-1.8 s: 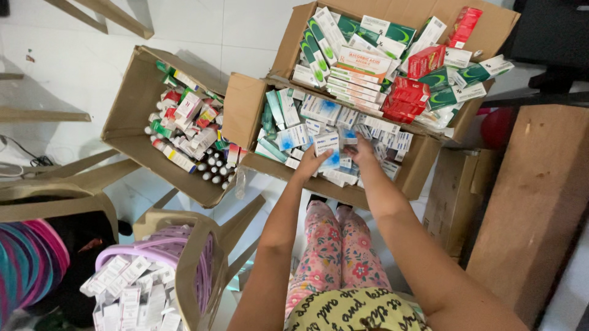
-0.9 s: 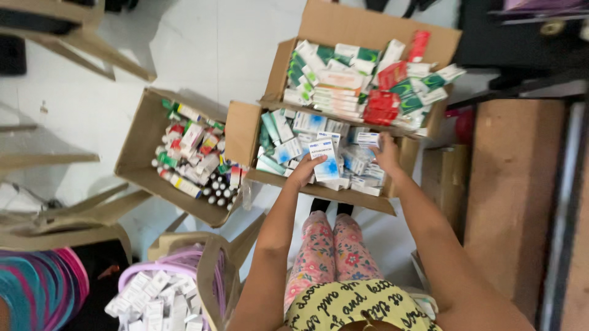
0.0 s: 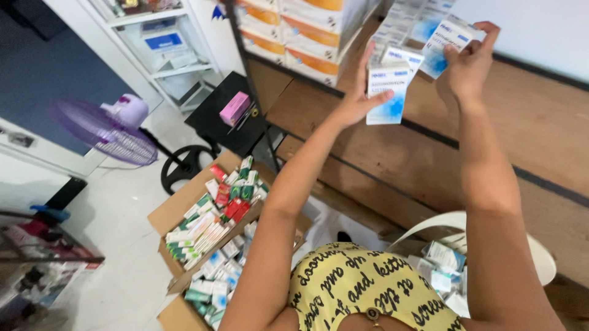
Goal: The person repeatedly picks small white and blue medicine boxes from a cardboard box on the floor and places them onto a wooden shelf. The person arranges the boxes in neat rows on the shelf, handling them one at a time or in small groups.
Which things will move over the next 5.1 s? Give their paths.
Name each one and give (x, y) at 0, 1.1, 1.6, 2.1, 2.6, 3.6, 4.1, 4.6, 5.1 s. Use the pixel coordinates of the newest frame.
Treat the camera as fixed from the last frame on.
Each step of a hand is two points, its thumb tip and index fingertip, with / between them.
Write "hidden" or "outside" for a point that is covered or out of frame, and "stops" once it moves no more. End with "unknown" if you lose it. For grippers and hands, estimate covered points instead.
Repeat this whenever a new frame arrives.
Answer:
white and blue medicine box: (387, 96) (445, 72) (446, 73) (447, 63) (260, 134) (222, 239) (227, 243) (221, 241) (222, 195)
white and blue medicine box: (403, 63) (441, 51) (439, 38) (433, 28) outside stops
white and blue medicine box: (448, 46) outside outside outside hidden hidden hidden hidden hidden
left hand: (392, 97)/(369, 47) (433, 80)/(410, 52) (434, 84)/(418, 65) (430, 79)/(411, 57) (242, 141)/(225, 123) (249, 244)/(242, 240) (239, 255)/(234, 256) (238, 244)/(238, 241) (196, 212)/(197, 207)
right hand: (447, 53)/(471, 33) (452, 53)/(439, 48) (451, 33)/(456, 22) (438, 22)/(448, 4) (261, 120)/(245, 98) (239, 233)/(231, 228) (244, 234)/(237, 230) (237, 233)/(230, 225) (229, 176)/(223, 172)

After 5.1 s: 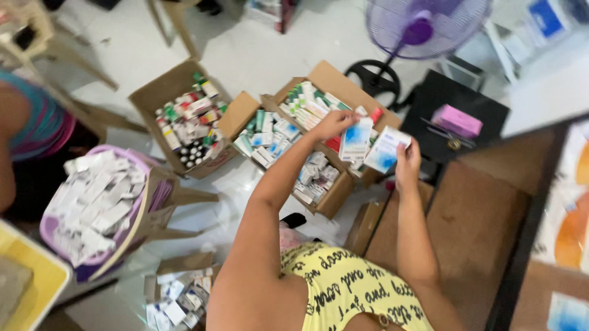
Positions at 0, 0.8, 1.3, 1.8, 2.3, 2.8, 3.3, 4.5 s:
white and blue medicine box: (387, 150) outside outside outside stops
white and blue medicine box: (356, 139) (572, 323) outside outside outside outside outside outside
left hand: (356, 121)/(358, 119) (580, 288)/outside outside outside outside outside outside outside
right hand: (401, 145)/(403, 136) outside outside outside outside outside outside outside

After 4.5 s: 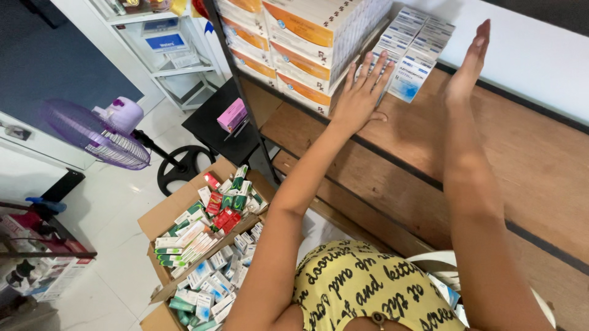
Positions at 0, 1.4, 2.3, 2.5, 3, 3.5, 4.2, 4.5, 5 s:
white and blue medicine box: (409, 78) (413, 73) (414, 74) (413, 73) (412, 72) (380, 120) stops
white and blue medicine box: hidden hidden hidden hidden hidden hidden hidden (251, 244) (259, 260)
left hand: (381, 121)/(388, 67) (380, 85)/(391, 63) (403, 87)/(369, 45) (397, 83)/(380, 48) (391, 85)/(380, 56) (310, 179)/(296, 157) (255, 272)/(247, 269) (258, 269)/(250, 266) (262, 266)/(245, 256)
right hand: (481, 41)/(489, 22) (408, 74)/(441, 45) (434, 60)/(459, 45) (406, 77)/(446, 44) (404, 76)/(455, 43) (304, 169)/(312, 150) (267, 256)/(260, 242) (251, 253)/(254, 231) (269, 266)/(255, 252)

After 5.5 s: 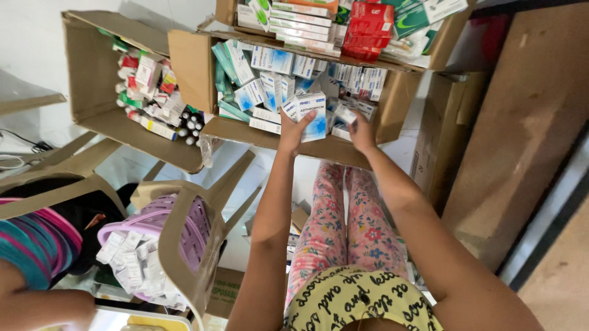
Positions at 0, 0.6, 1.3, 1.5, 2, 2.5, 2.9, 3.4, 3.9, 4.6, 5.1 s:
white and blue medicine box: (311, 117) (527, 85) outside outside outside outside outside outside outside outside outside
white and blue medicine box: (292, 109) outside outside outside outside outside outside outside hidden hidden hidden
left hand: (313, 115)/(298, 100) (563, 91)/(587, 28) outside outside outside outside unknown
right hand: (346, 124)/(349, 109) outside unknown

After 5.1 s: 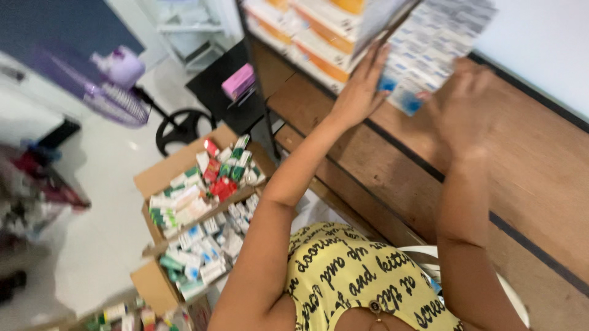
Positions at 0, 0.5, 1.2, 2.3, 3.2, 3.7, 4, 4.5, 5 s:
white and blue medicine box: hidden hidden hidden (238, 250) (228, 196) (386, 124) (403, 129) (398, 127) (394, 121)
white and blue medicine box: hidden hidden hidden (242, 211) (246, 197) (445, 166) (437, 169) (420, 151) (421, 144)
left hand: (391, 92)/(389, 44) (239, 180)/(224, 165) (246, 258)/(238, 254) (226, 252)/(216, 249) (213, 202)/(198, 192) (379, 137)/(388, 120) (391, 134)/(407, 118) (395, 124)/(405, 110) (391, 124)/(414, 100)
right hand: (422, 93)/(463, 57) (263, 180)/(257, 170) (266, 244)/(261, 237) (241, 218)/(239, 205) (254, 197)/(253, 183) (459, 167)/(467, 151) (444, 165)/(450, 148) (416, 151)/(443, 135) (447, 132)/(477, 120)

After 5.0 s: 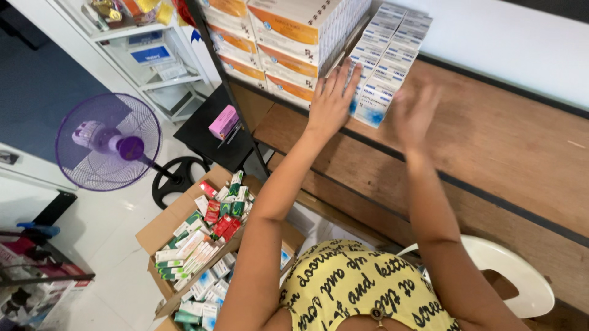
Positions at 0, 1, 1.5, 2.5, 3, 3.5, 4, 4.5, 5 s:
white and blue medicine box: (374, 105) (385, 84) (373, 106) (371, 105) (372, 106) (372, 106) (371, 108) (371, 108) hidden
left hand: (344, 93)/(356, 62) (393, 109)/(396, 82) (398, 125)/(401, 103) (391, 120)/(404, 91) (386, 121)/(402, 93) (392, 121)/(402, 98) (332, 273)/(337, 258) outside outside
right hand: (397, 90)/(420, 72) (425, 44)/(399, 33) (439, 45)/(420, 41) (426, 44)/(402, 40) (425, 44)/(402, 41) (431, 43)/(408, 39) (396, 51)/(397, 16) (180, 232)/(172, 225) (197, 312)/(198, 306)

